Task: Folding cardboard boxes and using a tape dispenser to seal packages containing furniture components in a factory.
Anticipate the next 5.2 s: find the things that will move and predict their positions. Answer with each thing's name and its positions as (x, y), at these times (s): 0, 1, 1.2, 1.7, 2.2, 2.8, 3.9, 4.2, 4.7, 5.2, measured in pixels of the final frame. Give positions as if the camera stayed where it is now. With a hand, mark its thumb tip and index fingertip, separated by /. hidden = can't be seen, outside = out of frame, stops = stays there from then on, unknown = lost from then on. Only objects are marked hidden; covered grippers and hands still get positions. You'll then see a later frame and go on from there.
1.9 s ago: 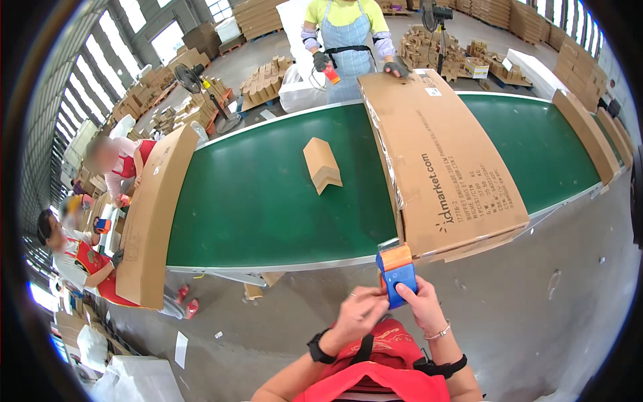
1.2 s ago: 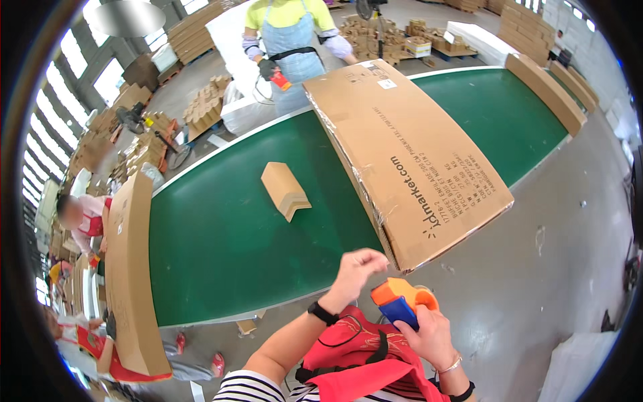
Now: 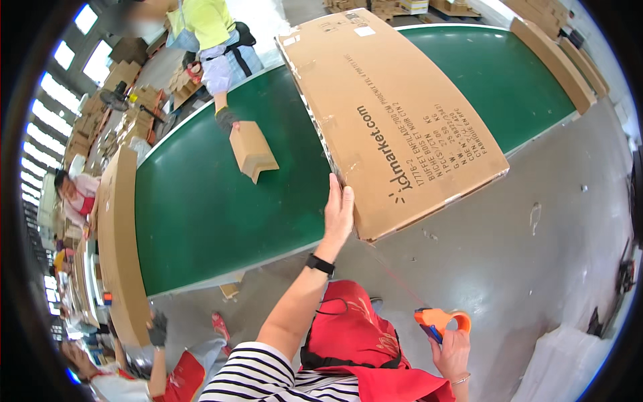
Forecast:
blue and orange tape dispenser: (440, 323) (492, 222) (523, 192) (508, 135) (485, 101) (517, 127) (421, 379) (423, 400) (415, 369) (397, 380)
left hand: (347, 185)/(331, 170) (344, 243)/(330, 235) (347, 247)/(326, 254) (511, 170)/(490, 147) (480, 146)/(464, 119) (537, 147)/(526, 143) (441, 371)/(440, 367) (433, 395)/(437, 389) (432, 368)/(433, 370) (405, 381)/(412, 379)
right hand: (432, 340)/(444, 337) (503, 238)/(508, 226) (533, 203)/(536, 192) (515, 147)/(519, 140) (492, 104)/(494, 112) (529, 122)/(518, 126) (421, 200)/(399, 180) (421, 197)/(401, 179) (417, 161)/(394, 145) (422, 122)/(410, 117)

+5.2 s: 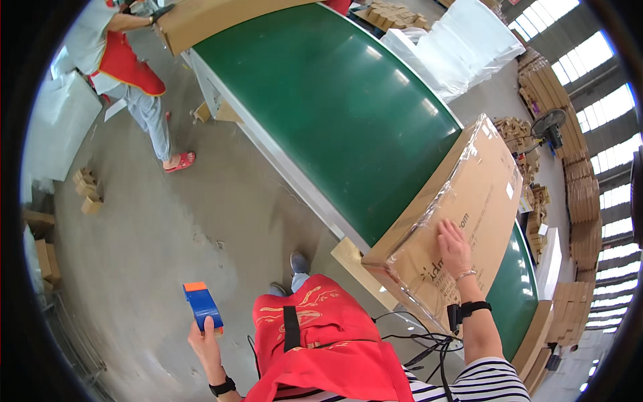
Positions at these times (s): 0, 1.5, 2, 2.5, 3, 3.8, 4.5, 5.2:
blue and orange tape dispenser: (204, 308) (120, 225) (95, 165) (68, 193) (48, 153) (56, 99) hidden (80, 45)
left hand: (208, 316)/(211, 322) (124, 238)/(123, 248) (93, 176)/(92, 188) (67, 197)/(71, 201) (47, 154)/(48, 160) (55, 100)/(56, 103) unknown
right hand: (440, 237)/(440, 226) (237, 348)/(243, 339) (114, 191)/(123, 189) (80, 114)/(86, 114) (50, 126)/(55, 126) (64, 65)/(66, 66) (85, 33)/(87, 35) (80, 44)/(80, 46)

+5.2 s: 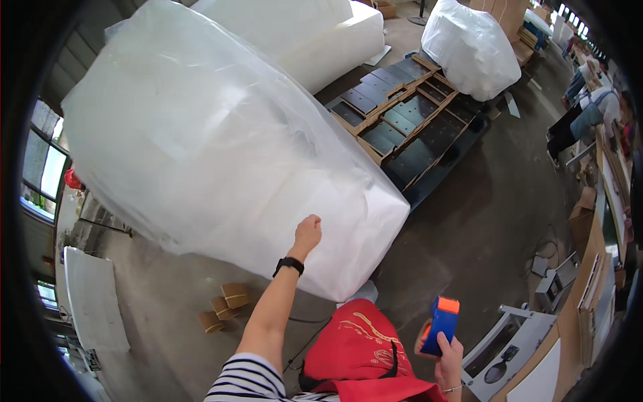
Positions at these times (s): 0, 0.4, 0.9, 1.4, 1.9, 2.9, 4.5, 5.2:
blue and orange tape dispenser: (440, 327) (461, 320) (465, 289) (480, 264) (548, 275) (608, 237) (616, 251) (616, 251)
short white foam panel: hidden hidden (314, 226) (393, 200) (485, 165) (601, 189) (621, 266) (590, 291)
short white foam panel: hidden hidden hidden hidden (475, 166) (593, 207) (611, 269) (611, 266)
left hand: (319, 221)/(319, 221) (339, 248)/(334, 246) (316, 230)/(299, 227) (285, 182)/(294, 190) (436, 210)/(447, 206) (593, 180)/(591, 181) (620, 250)/(619, 251) (595, 271)/(598, 277)
right hand: (441, 332)/(434, 329) (465, 320)/(458, 320) (466, 292)/(459, 294) (481, 269)/(471, 270) (548, 276)/(541, 275) (607, 236)/(606, 236) (589, 245)/(584, 251) (563, 316)/(559, 328)

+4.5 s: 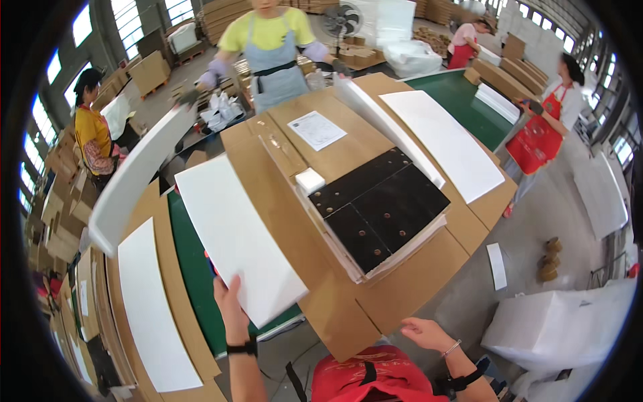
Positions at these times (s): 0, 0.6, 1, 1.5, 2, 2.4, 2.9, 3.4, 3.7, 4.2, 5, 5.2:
short white foam panel: (239, 236) (412, 257) (416, 244) (413, 248) (409, 252) (409, 250) (410, 252) (416, 264) (418, 267) (423, 263) (420, 266) (415, 262)
cardboard corner protector: hidden hidden hidden hidden hidden hidden hidden hidden hidden (198, 205) (201, 300) (222, 316)
cardboard corner protector: hidden hidden hidden hidden hidden hidden hidden hidden hidden (201, 204) (205, 302) (225, 316)
cardboard corner protector: hidden hidden hidden hidden hidden hidden hidden hidden hidden (202, 202) (205, 302) (225, 316)
left hand: (237, 273)/(232, 271) (393, 286)/(391, 273) (391, 270)/(389, 262) (355, 275)/(345, 266) (229, 300)/(213, 295) (229, 323)/(215, 323) (218, 289)/(207, 288) (205, 210)/(195, 201) (198, 191)/(186, 181) (195, 215)/(188, 211) (215, 317)/(208, 318) (252, 332)/(241, 334)
right hand: (403, 331)/(402, 322) (473, 248)/(472, 236) (438, 243)/(435, 213) (412, 254)/(399, 232) (421, 254)/(407, 229) (419, 253)/(405, 226) (421, 254)/(409, 225) (422, 267)/(413, 227) (429, 264)/(413, 229) (429, 263)/(415, 229) (424, 269)/(417, 226) (423, 268)/(412, 223)

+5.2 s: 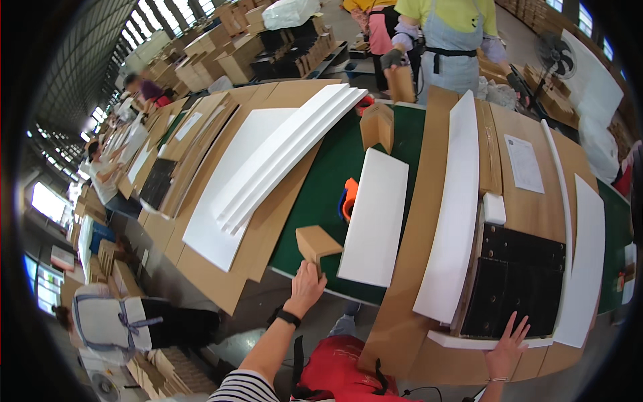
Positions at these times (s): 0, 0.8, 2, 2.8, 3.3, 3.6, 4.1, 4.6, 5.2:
short white foam panel: (487, 343) (482, 344) (506, 348) (511, 348) (504, 338) (504, 340) (518, 342) (524, 346) (526, 341)
cardboard corner protector: (315, 243) (319, 239) (422, 331) (438, 329) (438, 329) (438, 329) hidden hidden hidden
cardboard corner protector: (315, 243) (318, 244) (330, 255) (330, 255) (328, 250) (340, 256) (308, 275) (526, 301) (558, 340)
cardboard corner protector: (315, 243) (317, 248) (333, 257) stops
left hand: (325, 275)/(315, 270) (324, 254)/(306, 222) (414, 329)/(419, 323) (391, 273)/(388, 268) (335, 271)/(314, 228) (351, 277)/(325, 237) (274, 290)/(308, 263) (494, 301)/(504, 271) (554, 333)/(555, 333)
right hand: (486, 352)/(518, 313) (487, 352)/(518, 310) (480, 344)/(498, 315) (457, 344)/(452, 331) (461, 346)/(455, 334) (461, 347)/(454, 332) (454, 341)/(449, 326) (481, 344)/(485, 329) (511, 347)/(515, 341)

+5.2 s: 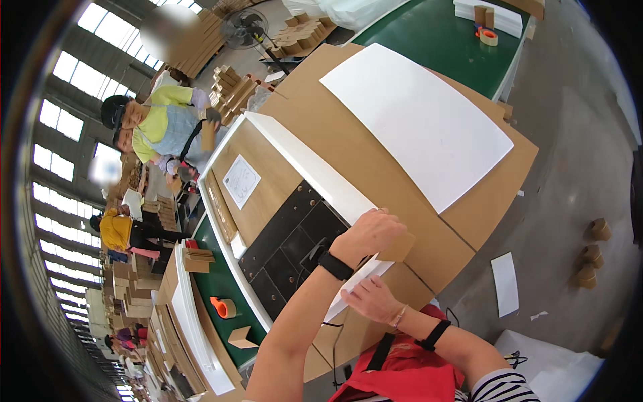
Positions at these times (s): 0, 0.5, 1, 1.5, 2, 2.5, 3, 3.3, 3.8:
short white foam panel: (357, 284) (347, 303) (309, 324) (336, 305) stops
cardboard corner protector: (396, 244) (398, 252) (392, 253) (385, 240) (387, 248) (382, 246) (377, 244) (377, 242) hidden
large white foam sheet: (420, 119) (420, 119) (420, 119) (420, 119) (420, 119) (420, 119) (424, 120) (427, 112) (329, 164)
left hand: (394, 238)/(401, 232) (391, 264)/(392, 255) (387, 266)/(388, 246) (387, 270)/(376, 221) (393, 264)/(375, 230) (423, 226)/(399, 202) (441, 183)/(416, 192) (434, 176)/(414, 185) (299, 251)/(286, 244)
right hand: (354, 297)/(348, 293) (390, 314)/(377, 304) (390, 268)/(391, 240) (385, 239)/(380, 229) (388, 228)/(381, 238) (375, 243)/(376, 239) (367, 247)/(378, 238) (367, 247)/(376, 238) (382, 247)/(384, 247)

